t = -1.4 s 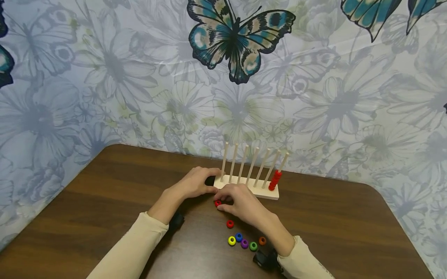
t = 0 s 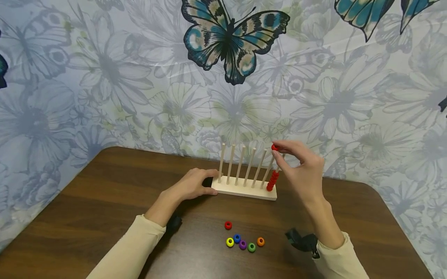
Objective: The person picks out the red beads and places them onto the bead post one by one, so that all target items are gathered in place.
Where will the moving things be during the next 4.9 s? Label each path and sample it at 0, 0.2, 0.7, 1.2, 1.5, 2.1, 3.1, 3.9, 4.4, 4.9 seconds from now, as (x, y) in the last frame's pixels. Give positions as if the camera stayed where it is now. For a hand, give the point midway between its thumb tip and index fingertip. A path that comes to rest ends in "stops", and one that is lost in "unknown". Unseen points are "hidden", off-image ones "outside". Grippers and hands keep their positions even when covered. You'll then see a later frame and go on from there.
red bead: (275, 147) (284, 145) (285, 148) (285, 153) (278, 170) stops
red bead: (228, 226) (228, 226) (228, 226) (228, 226) (228, 226) (228, 226) (228, 226) (232, 222) (256, 189) (283, 167)
right hand: (268, 148) (277, 146) (278, 148) (277, 152) (281, 150) (287, 166) (226, 215) (224, 223) (249, 190) (278, 168)

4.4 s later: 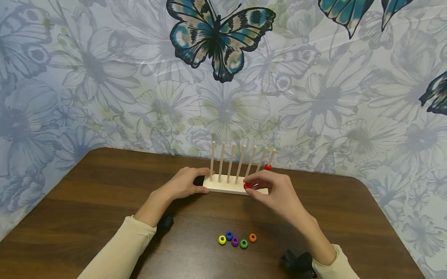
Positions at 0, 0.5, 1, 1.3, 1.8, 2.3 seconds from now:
red bead: (247, 186) (273, 164) (282, 150) (275, 145) (274, 150) (269, 163)
right hand: (240, 187) (267, 165) (277, 150) (270, 145) (267, 150) (272, 152)

